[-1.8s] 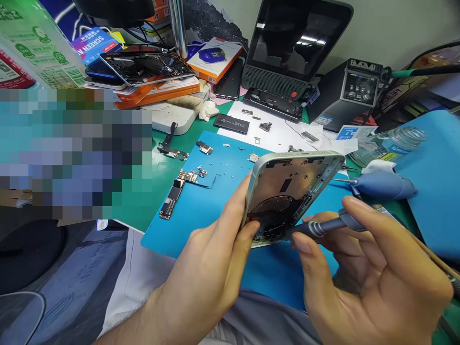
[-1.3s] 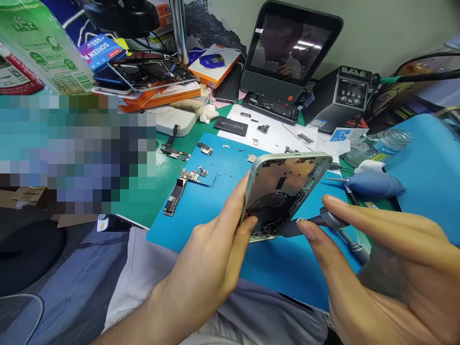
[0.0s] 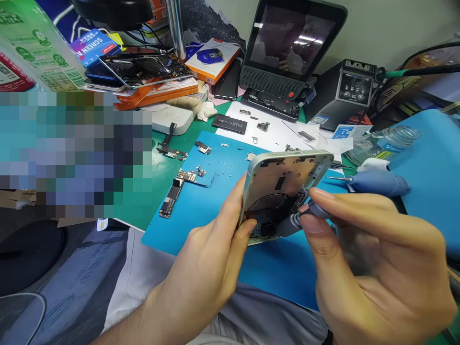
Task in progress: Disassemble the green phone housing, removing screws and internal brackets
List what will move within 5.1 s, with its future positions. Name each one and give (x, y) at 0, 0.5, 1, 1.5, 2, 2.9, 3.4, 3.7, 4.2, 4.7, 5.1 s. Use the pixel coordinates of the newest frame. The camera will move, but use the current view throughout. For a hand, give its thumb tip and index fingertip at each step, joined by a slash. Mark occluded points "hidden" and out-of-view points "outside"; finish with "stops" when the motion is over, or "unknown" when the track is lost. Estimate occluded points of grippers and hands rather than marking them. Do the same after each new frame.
green phone housing: (280, 196) (281, 198) (275, 198) (264, 201) (262, 201) (227, 229) (245, 253) (258, 247) (276, 248) stops
gray precision screwdriver: (298, 220) (300, 223) (300, 222) (307, 227) (303, 221) (367, 255) (378, 250) (423, 254) (400, 242) (406, 253) (348, 240)
left hand: (248, 225)/(253, 173) (249, 227)/(253, 173) (248, 226)/(253, 182) (249, 222)/(254, 191) (250, 223)/(253, 189) (219, 231)/(181, 177) (231, 255)/(208, 192) (241, 254)/(227, 206) (278, 208)/(281, 201) (299, 204)/(300, 208) (335, 224)/(330, 227)
right hand: (301, 223)/(324, 198) (282, 216)/(300, 184) (302, 218)/(323, 198) (310, 216)/(333, 199) (301, 210)/(314, 195) (393, 239)/(385, 217) (391, 257)/(379, 242) outside/(451, 248) (425, 252)/(422, 223) (427, 255)/(449, 223) (380, 245)/(375, 233)

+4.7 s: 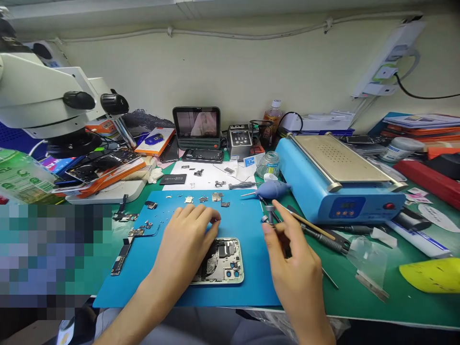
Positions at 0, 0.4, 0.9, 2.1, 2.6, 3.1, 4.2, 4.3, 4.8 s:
gray precision screwdriver: (274, 228) (258, 234) (255, 246) stops
long metal tweezers: (320, 265) (320, 265) (305, 226) hidden (288, 269) (284, 278) (281, 257) (283, 251) (287, 236)
left hand: (215, 220)/(216, 223) (217, 226)/(220, 229) (220, 233)/(217, 232) (220, 241)/(229, 214) (219, 242)/(230, 213) (221, 243)/(230, 213) (222, 243)/(234, 218) (223, 243)/(233, 217) (227, 244)/(231, 246)
right hand: (265, 225)/(271, 202) (258, 229)/(258, 222) (302, 229)/(305, 230) unknown

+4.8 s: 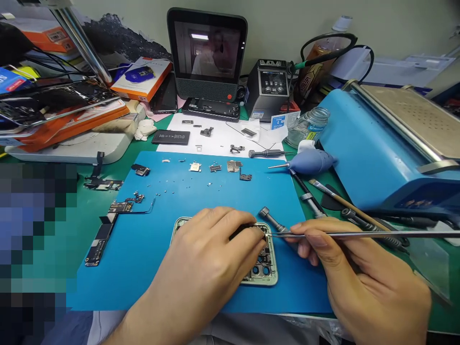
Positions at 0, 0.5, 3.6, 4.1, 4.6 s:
gray precision screwdriver: (282, 231) (282, 231) (291, 223) (286, 204) (268, 205)
long metal tweezers: (356, 235) (342, 236) hidden hidden (359, 233)
right hand: (305, 226)/(294, 228) (303, 227)/(291, 230) (286, 221)/(288, 222) (284, 209)/(283, 192) (270, 209)/(269, 182)

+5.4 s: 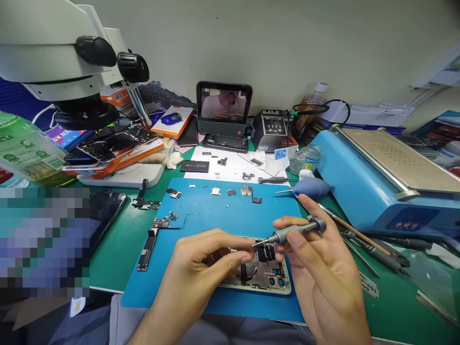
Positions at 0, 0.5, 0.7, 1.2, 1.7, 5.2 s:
gray precision screwdriver: (289, 233) (284, 236) (283, 236) (280, 238) (283, 241) hidden
left hand: (247, 250)/(256, 245) (240, 255)/(250, 252) (241, 256)/(252, 251) (244, 259)/(253, 255) (246, 268)/(257, 257) (248, 272)/(266, 257)
right hand: (293, 223)/(299, 195) (285, 227)/(292, 202) (284, 227)/(292, 202) (280, 229)/(287, 202) (288, 232)/(290, 201) unknown

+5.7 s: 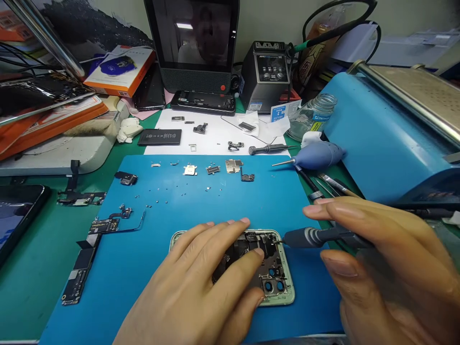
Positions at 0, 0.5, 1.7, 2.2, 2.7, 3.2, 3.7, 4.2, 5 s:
green phone housing: (230, 267) (232, 267) (242, 271) (212, 250) (207, 260) stops
gray precision screwdriver: (323, 238) hidden (378, 238) (389, 257) (396, 249) hidden hidden hidden hidden
phone logic board: (87, 256) (87, 256) (87, 256) (87, 256) (87, 256) (87, 256) (87, 256) (87, 256) (55, 265)
left hand: (241, 274)/(262, 251) (257, 281)/(263, 258) (275, 314)/(269, 247) (202, 265)/(218, 219) (200, 269)/(214, 239) (38, 186)/(68, 183) (34, 202)/(60, 202) (84, 253)/(70, 229) (48, 275)/(48, 249)
right hand: (317, 236)/(329, 207) (317, 238)/(333, 211) (332, 206)/(327, 173) (322, 217)/(311, 195) (331, 221)/(320, 190) (315, 240)/(302, 209) (343, 275)/(290, 223) (314, 244)/(283, 216) (297, 236)/(278, 215)

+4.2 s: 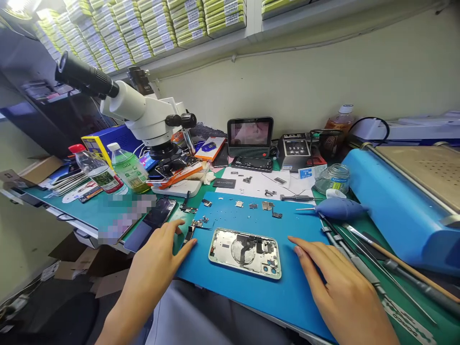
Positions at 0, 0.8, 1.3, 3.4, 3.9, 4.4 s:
green phone housing: (244, 253) (244, 253) (244, 253) hidden hidden (284, 275)
black charging port flex cable: (188, 207) (188, 207) (188, 207) hidden (235, 279) (296, 324)
phone logic board: (190, 232) (179, 236) (184, 234) (189, 237) stops
left hand: (190, 235)/(184, 223) (179, 238)/(173, 231) (185, 234)/(181, 228) unknown

